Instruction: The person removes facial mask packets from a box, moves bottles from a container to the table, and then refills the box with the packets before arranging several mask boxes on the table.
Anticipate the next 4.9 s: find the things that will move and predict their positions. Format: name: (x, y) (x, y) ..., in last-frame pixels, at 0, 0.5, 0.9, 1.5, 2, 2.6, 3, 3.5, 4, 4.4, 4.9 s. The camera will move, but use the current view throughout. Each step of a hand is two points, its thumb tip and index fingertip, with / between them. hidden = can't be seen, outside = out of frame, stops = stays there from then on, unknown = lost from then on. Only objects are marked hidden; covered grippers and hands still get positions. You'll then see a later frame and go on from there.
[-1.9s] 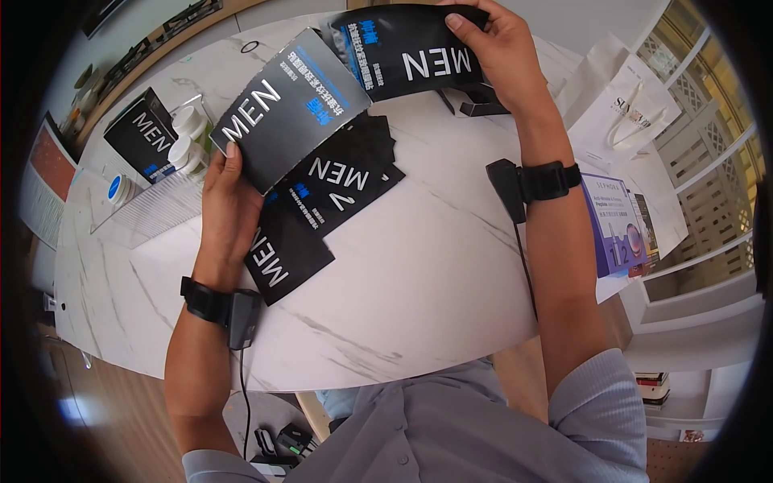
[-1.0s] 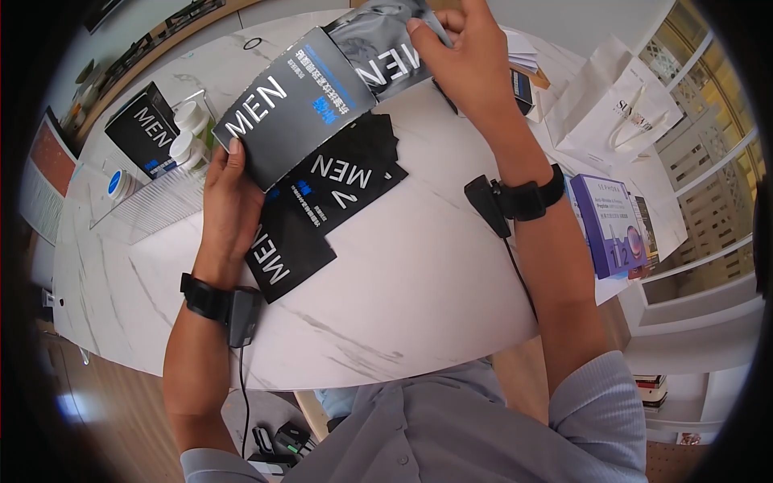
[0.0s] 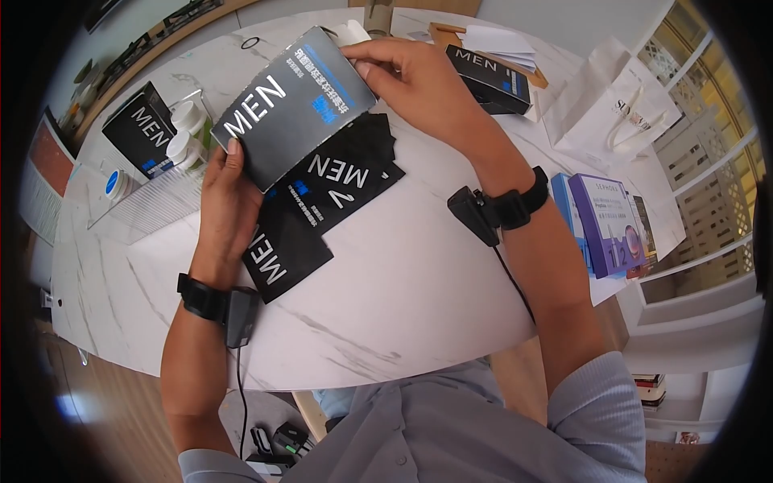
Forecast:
black MEN mask box: (291, 106) (283, 102) (282, 102) (281, 103) (291, 107) (298, 113) (292, 108) (293, 107) (272, 97) (277, 97) (283, 103)
black MEN mask packet: (341, 149) (338, 150) (369, 134) (411, 27) (415, 61) (398, 66) (375, 59) hidden hidden hidden hidden
black MEN mask packet: hidden hidden hidden hidden hidden hidden hidden hidden (313, 137) (337, 130) (439, 33)
left hand: (231, 136)/(257, 124) (223, 137)/(251, 125) (223, 136)/(249, 125) (223, 137)/(248, 124) (229, 136)/(253, 123) (235, 137)/(258, 122) (230, 137)/(255, 123) (230, 136)/(256, 122) (213, 138)/(244, 119) (214, 137)/(244, 120) (221, 138)/(245, 121)
right hand: (366, 63)/(346, 52) (364, 157)/(373, 120) (391, 127)/(393, 101) (469, 7)/(464, 5) (451, 36)/(444, 33) (420, 39)/(430, 20) (404, 28)/(413, 15) (367, 57)/(348, 45) (334, 146)/(338, 120) (352, 145)/(359, 101) (477, 12)/(467, 0)

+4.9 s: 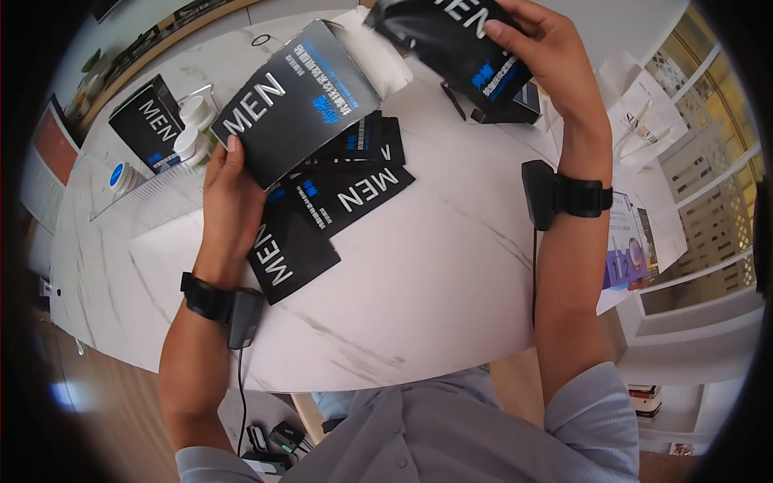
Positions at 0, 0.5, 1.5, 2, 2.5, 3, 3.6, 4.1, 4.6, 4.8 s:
black MEN mask packet: (455, 40) (438, 64) (406, 70) hidden hidden hidden hidden hidden hidden hidden
right hand: (494, 21)/(485, 8) (464, 52)/(452, 37) (447, 45)/(444, 29) (354, 82)/(352, 75) (374, 87)/(386, 75) (369, 171)/(367, 123) (375, 168)/(355, 123) (373, 119)/(365, 107) (317, 167)/(319, 124) (319, 130)/(310, 99)

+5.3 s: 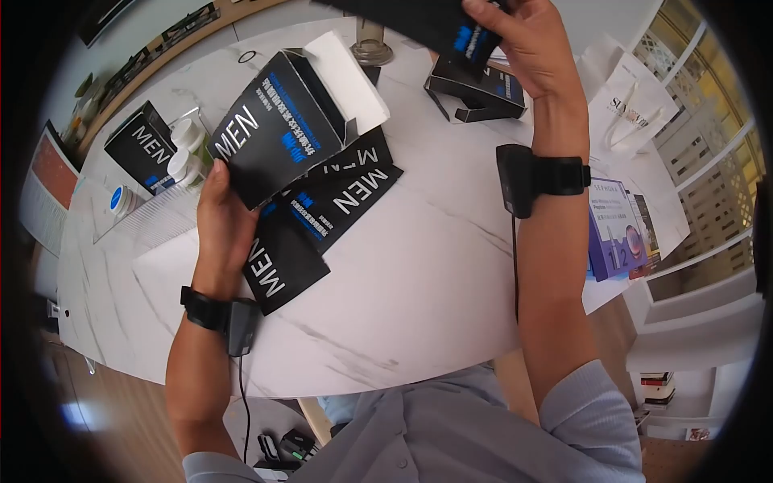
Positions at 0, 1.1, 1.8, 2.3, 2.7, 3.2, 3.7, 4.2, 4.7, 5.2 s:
black MEN mask packet: (417, 21) (406, 95) (351, 92) (343, 96) hidden hidden hidden hidden hidden hidden
right hand: (464, 1)/outside (432, 79)/(398, 46) (377, 57)/(367, 39) (338, 79)/(340, 72) (320, 85)/(325, 82) (349, 147)/(307, 41) (331, 108)/(302, 49) (297, 74)/(273, 52) (305, 68)/(289, 36) (300, 67)/(280, 40)

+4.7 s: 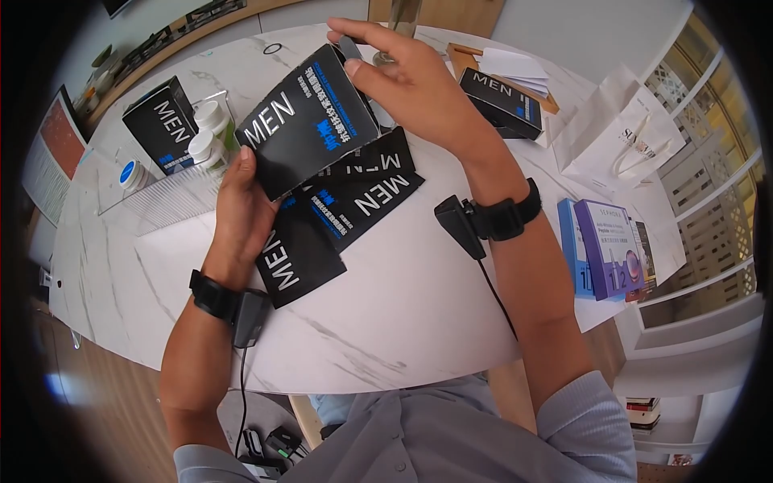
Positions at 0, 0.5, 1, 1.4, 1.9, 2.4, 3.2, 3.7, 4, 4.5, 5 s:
black MEN mask box: (309, 122) (307, 122) (333, 130) (323, 69) (92, 98) (111, 121) (144, 140) (155, 142) (161, 132) stops
black MEN mask box: (502, 99) (502, 99) (502, 99) (502, 99) (502, 99) (502, 99) (502, 99) (502, 99) (502, 99) (516, 111) (508, 108)
right hand: (353, 67)/(338, 33) (349, 65)/(330, 35) (358, 79)/(355, 57) outside unknown

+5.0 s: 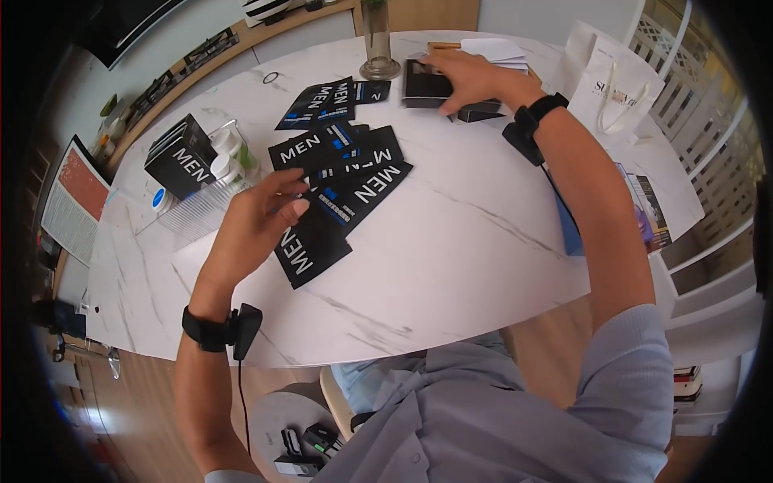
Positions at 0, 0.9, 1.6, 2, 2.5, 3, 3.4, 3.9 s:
black MEN mask box: (444, 85) (322, 151) (324, 130) (323, 135) (320, 142) (308, 137) (301, 134) (308, 138)
black MEN mask packet: (318, 103) (318, 103) hidden hidden hidden (354, 57) (390, 51) (400, 88)
left hand: (304, 199)/(299, 174) (282, 178)/(286, 160) (267, 174)/(282, 161) unknown
right hand: (446, 111)/(420, 63) (382, 107)/(374, 82) (343, 149)/(356, 124) (330, 122)/(336, 113) (358, 104)/(350, 109) (378, 51)/(376, 43) (418, 28)/(413, 26) (419, 59)/(413, 54)

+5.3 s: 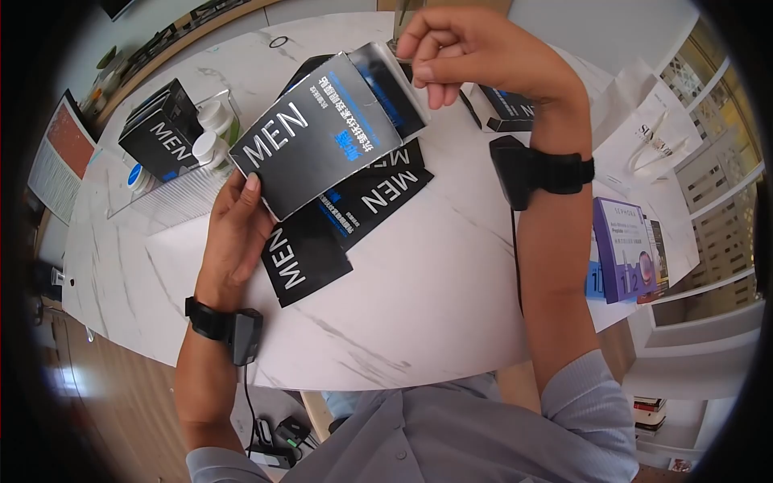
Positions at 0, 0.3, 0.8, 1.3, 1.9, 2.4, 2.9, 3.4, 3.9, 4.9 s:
black MEN mask box: (315, 135) (317, 134) (317, 130) (307, 120) (307, 121) (309, 125) (308, 124) (317, 130) stops
black MEN mask packet: hidden hidden hidden hidden (361, 135) (410, 17) (444, 45) (428, 75) (400, 69) hidden
right hand: (425, 66)/(418, 58) (389, 83)/(385, 79) (367, 74)/(367, 61) (363, 120)/(367, 101) (373, 144)/(367, 110) (436, 23)/(439, 5) (482, 38)/outside (446, 68)/(419, 20) (436, 41)/(434, 33) (374, 74)/(377, 81)

